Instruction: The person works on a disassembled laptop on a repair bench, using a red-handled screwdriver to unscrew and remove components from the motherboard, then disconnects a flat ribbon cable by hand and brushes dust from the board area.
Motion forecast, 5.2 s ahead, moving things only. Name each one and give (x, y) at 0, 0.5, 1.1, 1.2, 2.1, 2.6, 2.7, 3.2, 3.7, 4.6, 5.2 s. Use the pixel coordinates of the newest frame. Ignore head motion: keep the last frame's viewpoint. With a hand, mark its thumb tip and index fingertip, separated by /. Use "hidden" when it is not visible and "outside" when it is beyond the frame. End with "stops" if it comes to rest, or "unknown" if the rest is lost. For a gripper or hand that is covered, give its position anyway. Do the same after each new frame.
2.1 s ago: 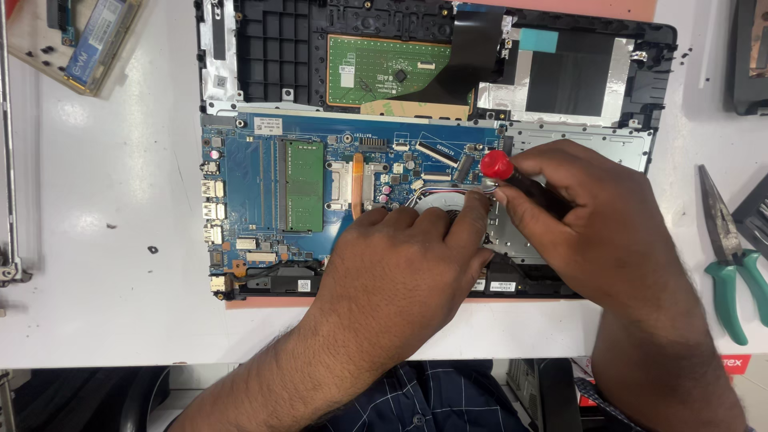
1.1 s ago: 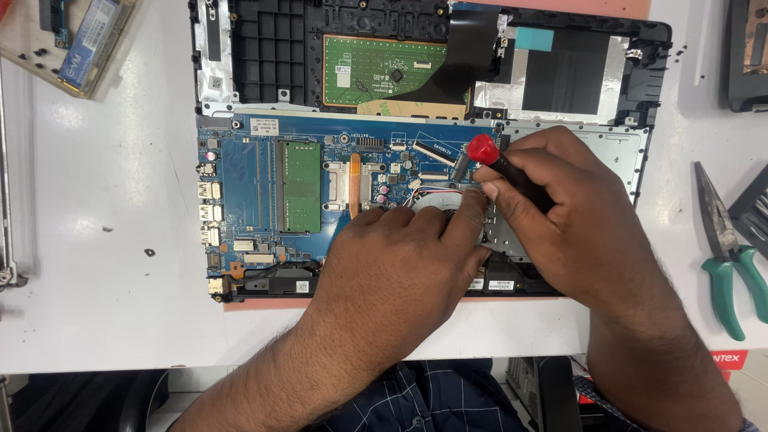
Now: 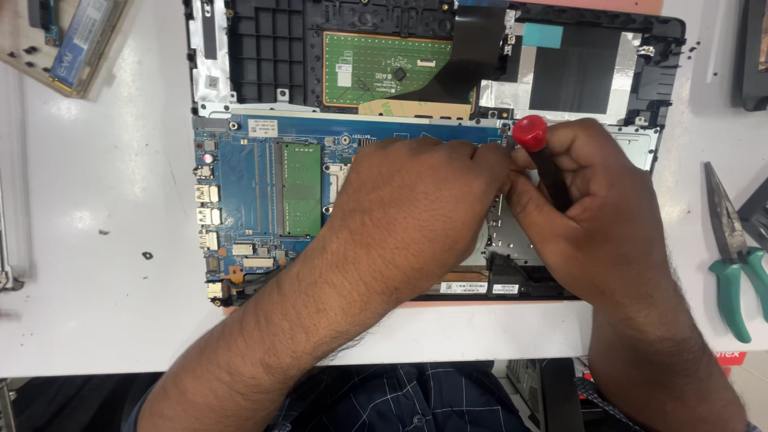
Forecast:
red-capped black screwdriver: (541, 157) (523, 197) (525, 188) (526, 187) (510, 202) (511, 206) (513, 208) (521, 200) (519, 197) (537, 203) (522, 205)
thin multicolored wire bundle: hidden hidden (472, 190) (461, 189) (455, 204) (456, 211) (456, 210) (462, 208) (461, 204) (467, 209) (461, 199)
left hand: (481, 187)/(478, 178) (475, 194)/(473, 177) (457, 141)/(448, 120) (396, 136)/(389, 125) (260, 101)/(248, 97) (243, 98)/(234, 98) (243, 96)/(234, 96) (245, 96)/(232, 95) (244, 90)/(230, 89) (230, 82)/(213, 110) (253, 96)/(223, 104)
right hand: (515, 183)/(528, 152) (518, 209)/(514, 168) (521, 193)/(520, 169) (517, 194)/(518, 174) (504, 215)/(513, 204) (505, 218)/(516, 205) (506, 219)/(518, 207) (510, 215)/(522, 202) (501, 211)/(521, 202) (521, 221)/(523, 208) (510, 221)/(502, 180)

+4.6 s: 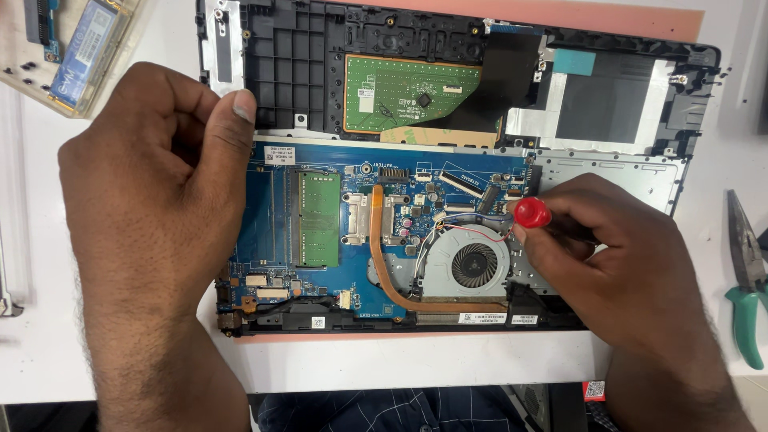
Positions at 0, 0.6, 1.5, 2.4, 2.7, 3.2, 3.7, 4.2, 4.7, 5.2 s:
red-capped black screwdriver: (547, 218) (534, 223) (519, 214) (501, 182) (492, 185) (508, 179) (512, 173) (496, 187) (488, 188) (485, 193)
thin multicolored wire bundle: (475, 221) (471, 213) (484, 203) hidden hidden hidden hidden hidden hidden hidden
left hand: (239, 94)/(220, 122) (263, 108)/(230, 115) (446, 224)/(467, 203) (459, 229)/(456, 210) (454, 218)/(443, 204) (474, 194)/(459, 175) (465, 170)/(454, 130) (457, 185)/(448, 132) (454, 184)/(453, 134) (450, 183)/(453, 132)
right hand: (530, 237)/(532, 222) (521, 238)/(514, 196) (528, 223)/(507, 194) (494, 199)/(500, 175) (498, 201)/(490, 179) (498, 198)/(496, 179) (498, 191)/(503, 174) (500, 209)/(493, 183) (494, 205)/(489, 185) (498, 207)/(487, 184)

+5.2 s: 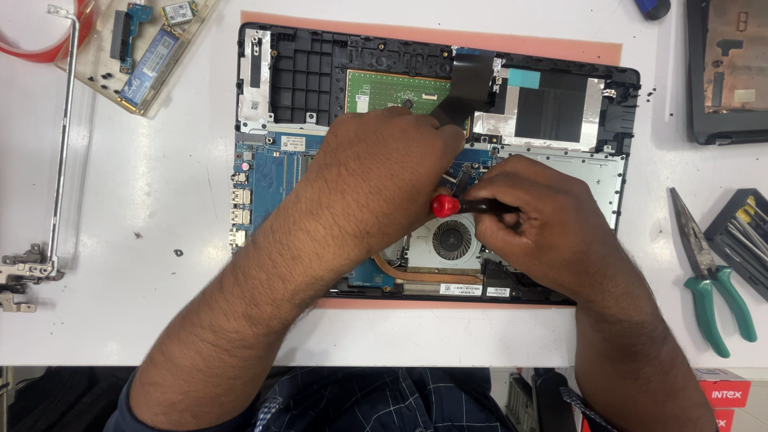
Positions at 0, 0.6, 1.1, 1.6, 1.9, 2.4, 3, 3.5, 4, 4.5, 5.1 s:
red-capped black screwdriver: (469, 206) (474, 209) (479, 204) (483, 208) (486, 211) (493, 209) (509, 228) (506, 220) (504, 208) (496, 195) (491, 196)
thin multicolored wire bundle: hidden hidden hidden hidden hidden (448, 207) (463, 220) hidden hidden hidden hidden
left hand: (438, 196)/(439, 151) (440, 193)/(430, 154) (440, 196)/(432, 161) (444, 200)/(441, 167) (445, 209)/(443, 160) (402, 200)/(383, 203) (413, 274)/(428, 245) (441, 249)/(447, 228) (462, 214)/(444, 198) (452, 197)/(431, 171) (459, 201)/(436, 167)
right hand: (482, 219)/(471, 198) (482, 221)/(474, 199) (479, 218)/(479, 195) (480, 228)/(483, 204) (486, 227)/(487, 208) (493, 236)/(495, 206) (513, 245)/(509, 215) (503, 234)/(508, 213) (503, 223)/(505, 201) (495, 214)/(503, 195) (489, 215)/(500, 199)

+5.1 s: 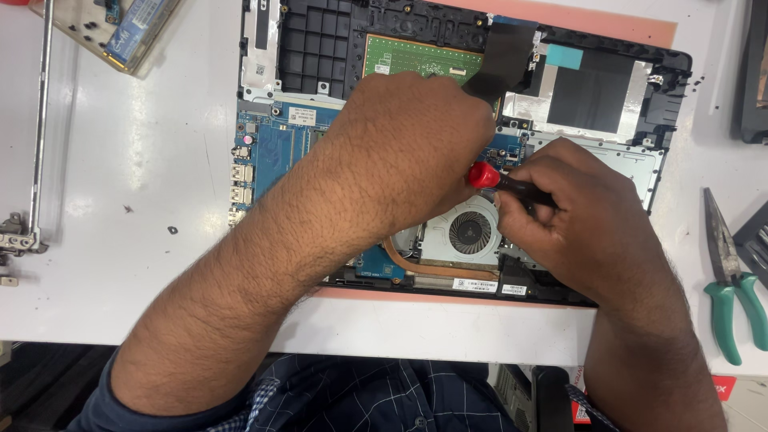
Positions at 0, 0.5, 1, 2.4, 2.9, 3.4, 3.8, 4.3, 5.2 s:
red-capped black screwdriver: (505, 184) (507, 187) (502, 189) (512, 181) (511, 201) (507, 205) (508, 205) (508, 209) (491, 207)
left hand: (472, 187)/(450, 149) (463, 180)/(448, 150) (460, 181)/(437, 164) (470, 185)/(454, 155) (479, 185)/(476, 147) (477, 171)/(463, 156) (471, 183)/(466, 163) (449, 197)/(449, 189) (440, 219)/(443, 201)
right hand: (502, 203)/(515, 188) (504, 206)/(515, 195) (500, 206)/(513, 195) (502, 201)/(516, 184) (513, 215)/(505, 188) (513, 216)/(500, 192) (516, 221)/(504, 192) (516, 225)/(505, 194) (506, 228)/(496, 206)

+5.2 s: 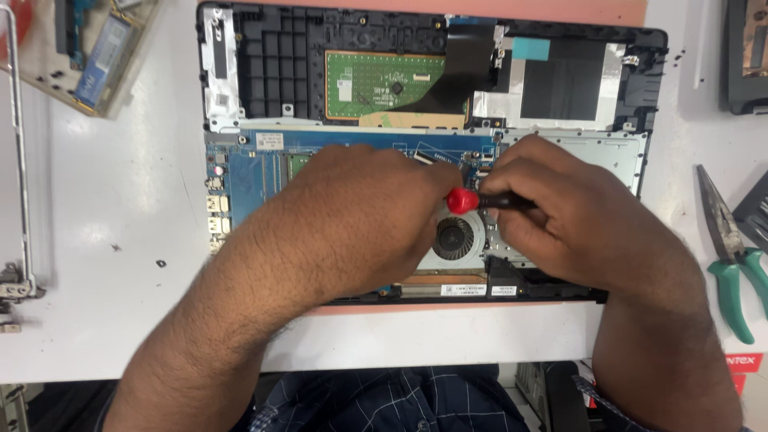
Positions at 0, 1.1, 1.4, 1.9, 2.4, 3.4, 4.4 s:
red-capped black screwdriver: (485, 200) (485, 221) (484, 216) (487, 219) (486, 219) (504, 215) (499, 192)
left hand: (433, 220)/(434, 201) (448, 196)/(436, 187) (448, 199)/(433, 186) (452, 198)/(437, 180) (458, 195)/(444, 169) (466, 172)/(463, 141) (468, 178)/(462, 151)
right hand: (502, 220)/(490, 199) (503, 224)/(475, 203) (503, 221)/(480, 201) (500, 219)/(480, 199) (503, 221)/(484, 202) (511, 215)/(490, 197) (516, 205)/(492, 180)

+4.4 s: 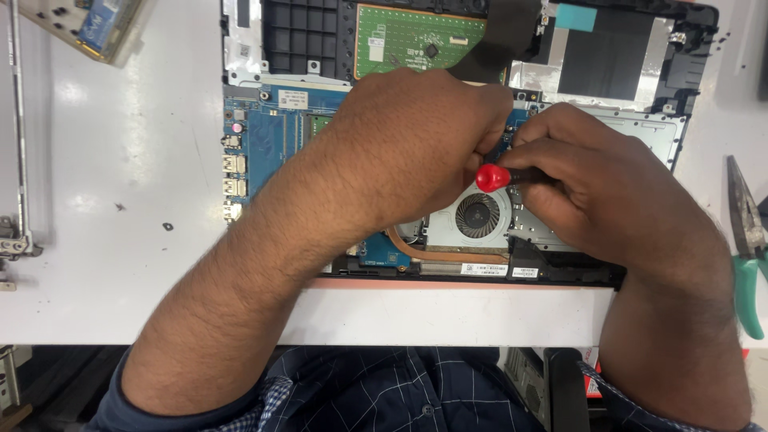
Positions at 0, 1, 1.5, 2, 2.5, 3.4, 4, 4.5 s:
red-capped black screwdriver: (512, 176) (606, 179) (607, 166) (587, 198) (613, 187) (541, 163) (565, 154) (524, 162)
thin multicolored wire bundle: hidden (500, 171) (514, 170) (512, 171) (509, 173) (465, 147) (483, 144) (485, 159)
left hand: (484, 159)/(480, 131) (476, 166)/(494, 161) (470, 228)/(495, 201) (463, 231)/(464, 219) (469, 200)/(486, 175) (429, 244)/(422, 180) (465, 275)/(433, 195) (482, 278)/(455, 190)
right hand: (529, 191)/(507, 164) (576, 194)/(557, 170) (576, 176)/(551, 164) (561, 201)/(546, 177) (574, 201)/(552, 180) (515, 175)/(496, 144) (533, 170)/(521, 143) (525, 178)/(503, 147)

